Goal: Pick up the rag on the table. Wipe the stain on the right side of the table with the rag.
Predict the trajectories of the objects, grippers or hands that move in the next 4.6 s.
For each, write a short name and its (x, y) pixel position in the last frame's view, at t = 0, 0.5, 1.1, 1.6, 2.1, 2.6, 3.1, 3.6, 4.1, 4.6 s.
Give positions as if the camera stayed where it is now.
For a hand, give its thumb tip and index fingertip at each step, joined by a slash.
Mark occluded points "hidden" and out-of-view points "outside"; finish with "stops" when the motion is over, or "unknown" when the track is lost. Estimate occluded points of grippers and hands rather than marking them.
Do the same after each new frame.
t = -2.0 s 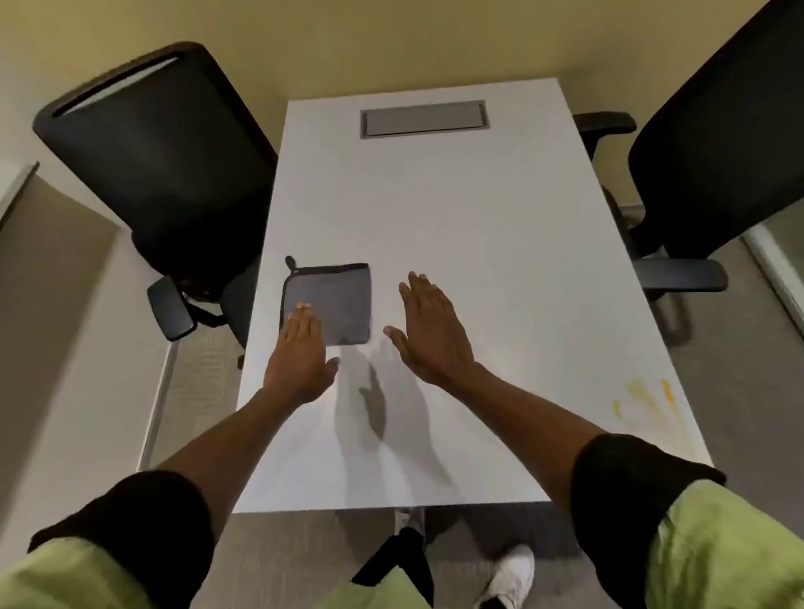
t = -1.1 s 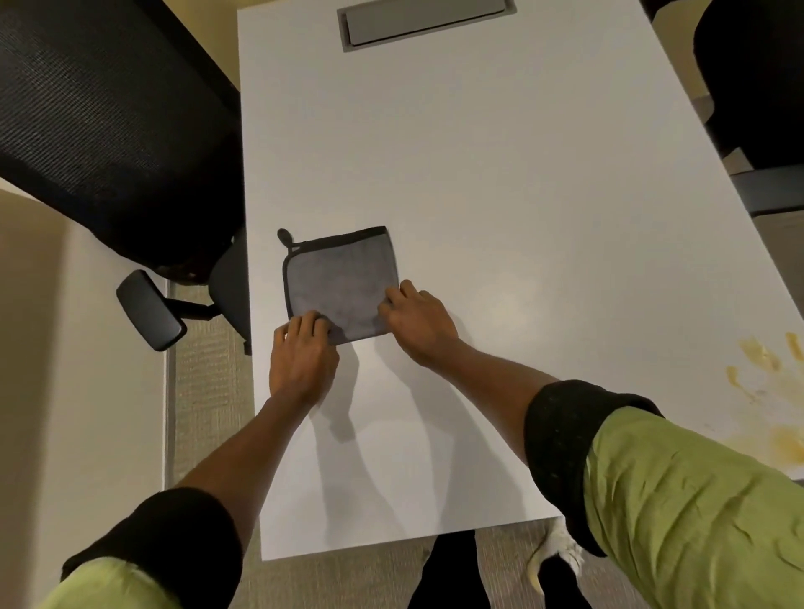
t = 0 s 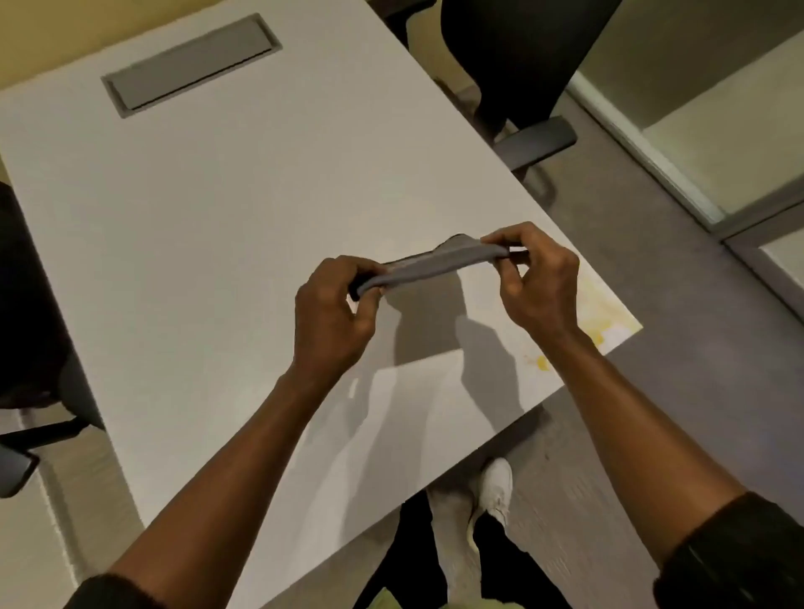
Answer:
gray rag with black trim: (437, 262) (501, 375) (515, 345) (521, 375) (520, 370) (516, 339) (533, 331) (542, 344) (537, 378) (540, 364)
left hand: (370, 288)/(374, 276) (500, 449)/(492, 435) (435, 387)/(401, 349) (444, 384)/(404, 349) stops
right hand: (502, 254)/(494, 240) (572, 417)/(561, 391) (469, 355)/(492, 307) (477, 388)/(498, 337) (473, 387)/(497, 334) (472, 355)/(497, 307) (496, 327)/(511, 290) (501, 336)/(510, 299) (503, 376)/(493, 342) (507, 359)/(497, 330)

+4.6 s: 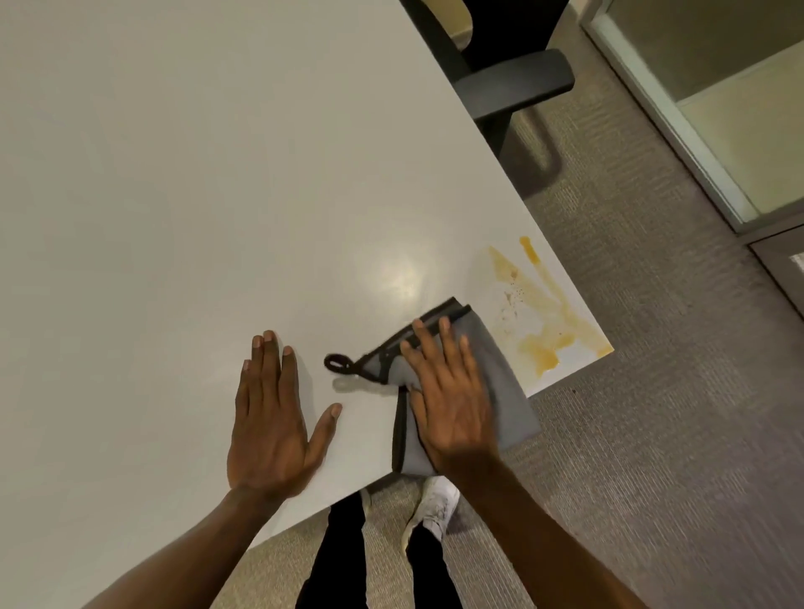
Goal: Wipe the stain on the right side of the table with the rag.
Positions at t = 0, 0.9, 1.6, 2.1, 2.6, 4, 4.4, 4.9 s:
gray rag with black trim: (455, 389) (498, 311) (497, 335) (524, 295) (531, 272) (490, 291) (517, 261) (450, 302)
right hand: (416, 375)/(411, 334) (469, 288)/(468, 256) (465, 314)/(462, 280) (493, 272)/(496, 239) (506, 246)/(511, 218) (443, 277)/(457, 236) (481, 240)/(488, 205) (411, 289)/(405, 255)

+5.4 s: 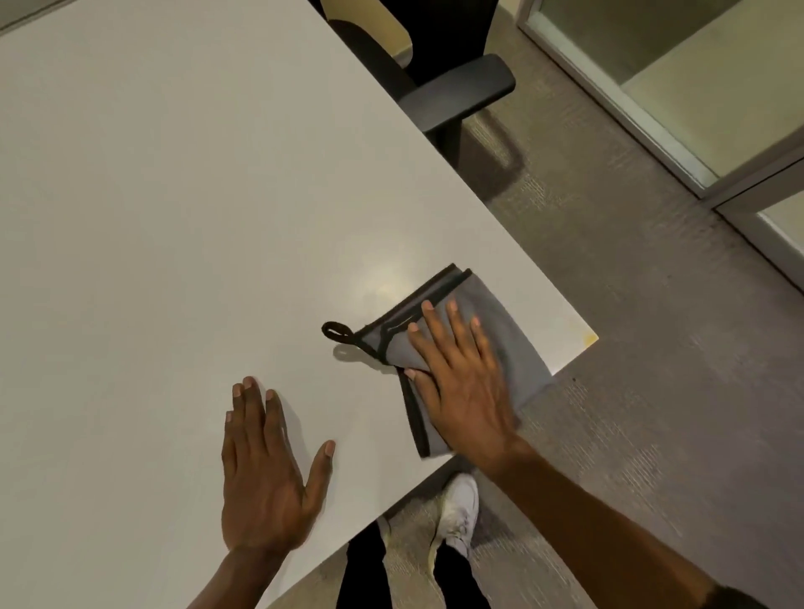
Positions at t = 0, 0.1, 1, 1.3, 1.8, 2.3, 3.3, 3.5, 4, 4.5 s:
gray rag with black trim: (460, 359) (482, 335) (532, 317) (503, 402) (566, 333) (552, 352) (521, 398) (503, 418) (482, 436) (531, 396)
left hand: (326, 437)/(265, 390) (327, 438)/(266, 391) (328, 438)/(265, 392) (327, 438)/(264, 392) (433, 413)/(382, 357) (431, 405)/(394, 354) (430, 405)/(395, 355) (432, 405)/(396, 355) (425, 405)/(394, 357) (430, 410)/(399, 362)
right hand: (414, 361)/(417, 321) (446, 322)/(445, 284) (497, 297)/(503, 270) (473, 397)/(473, 360) (542, 316)/(576, 281) (528, 340)/(586, 323) (518, 397)/(555, 384) (508, 413)/(537, 396) (481, 436)/(514, 411) (529, 395)/(569, 376)

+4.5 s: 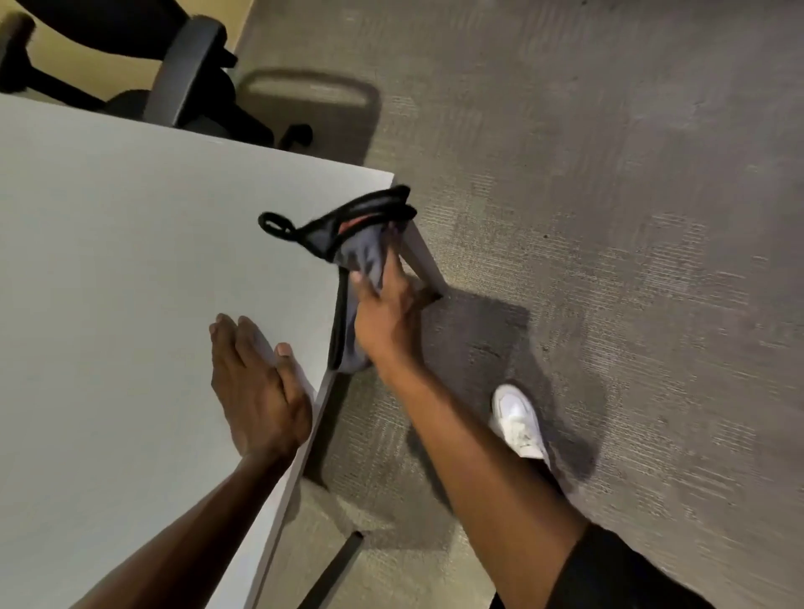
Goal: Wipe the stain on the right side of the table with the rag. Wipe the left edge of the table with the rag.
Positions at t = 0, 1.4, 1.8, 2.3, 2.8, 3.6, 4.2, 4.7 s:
gray rag with black trim: (363, 270) (477, 221) (436, 204) (451, 190) (404, 187) (402, 174) (420, 175) (392, 165)
left hand: (276, 344)/(237, 323) (411, 307)/(313, 293) (401, 308)/(307, 300) (395, 313)/(308, 303) (407, 309)/(339, 363) (414, 301)/(314, 313) (415, 312)/(320, 314) (417, 298)/(317, 308)
right hand: (355, 270)/(391, 228) (489, 227)/(460, 194) (450, 213)/(410, 171) (453, 198)/(420, 176) (417, 191)/(360, 164) (413, 172)/(355, 151) (432, 167)/(379, 161) (416, 178)/(359, 167)

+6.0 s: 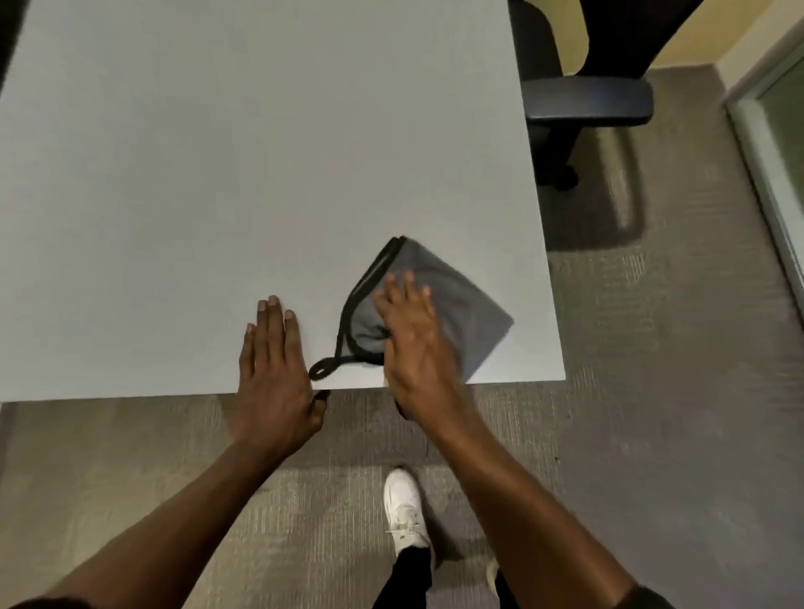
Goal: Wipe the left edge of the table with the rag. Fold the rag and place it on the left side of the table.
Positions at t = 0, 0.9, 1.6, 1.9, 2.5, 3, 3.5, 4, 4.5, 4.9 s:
gray rag with black trim: (425, 316) (412, 323) (446, 315) (474, 291) (543, 379) (429, 392) (409, 407) (384, 455) (228, 459) (55, 441)
left hand: (326, 392)/(282, 311) (321, 400)/(283, 313) (312, 399)/(283, 311) (316, 399)/(282, 311) (318, 395)/(283, 310) (321, 396)/(283, 311) (316, 401)/(282, 320) (336, 425)/(332, 437) (177, 477)/(158, 377) outside
right hand: (401, 327)/(388, 290) (392, 341)/(375, 304) (427, 342)/(409, 291) (455, 309)/(440, 269) (555, 391)/(571, 352) (422, 398)/(464, 375) (433, 423)/(433, 351) (422, 507)/(361, 462) (426, 382)/(442, 327) (182, 325)/(202, 314)

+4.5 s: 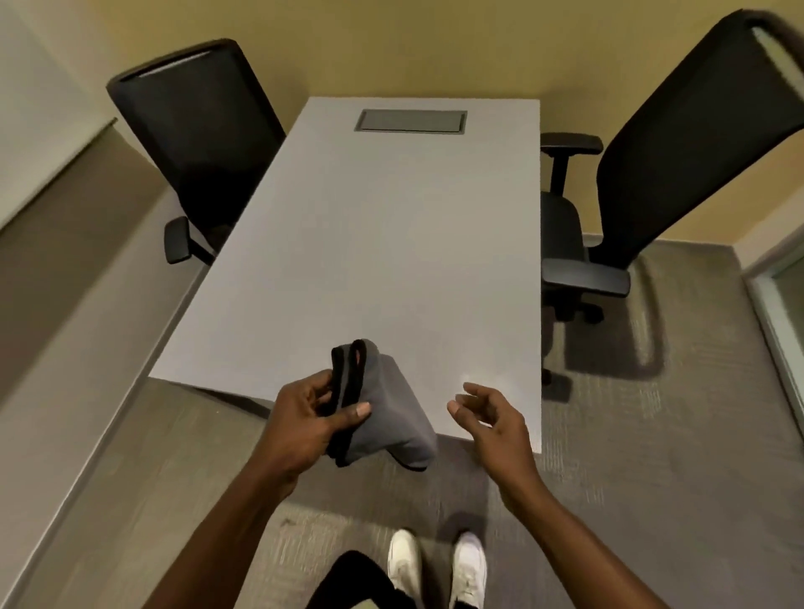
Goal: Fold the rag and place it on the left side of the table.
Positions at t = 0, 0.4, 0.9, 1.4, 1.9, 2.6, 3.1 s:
gray rag with black trim: (379, 408) (316, 392) (234, 337) (250, 278) (230, 259) (269, 228) (284, 233)
left hand: (366, 408)/(362, 376) (282, 383)/(278, 368) (203, 329)/(198, 326) (206, 278)/(207, 271) (192, 252)/(193, 250) (250, 207)/(243, 207) (266, 249)/(268, 222)
right hand: (450, 405)/(461, 387) (366, 361)/(368, 359) (272, 318)/(283, 309) (292, 276)/(283, 242) (259, 252)/(261, 250) (298, 210)/(298, 202) (299, 244)/(302, 228)

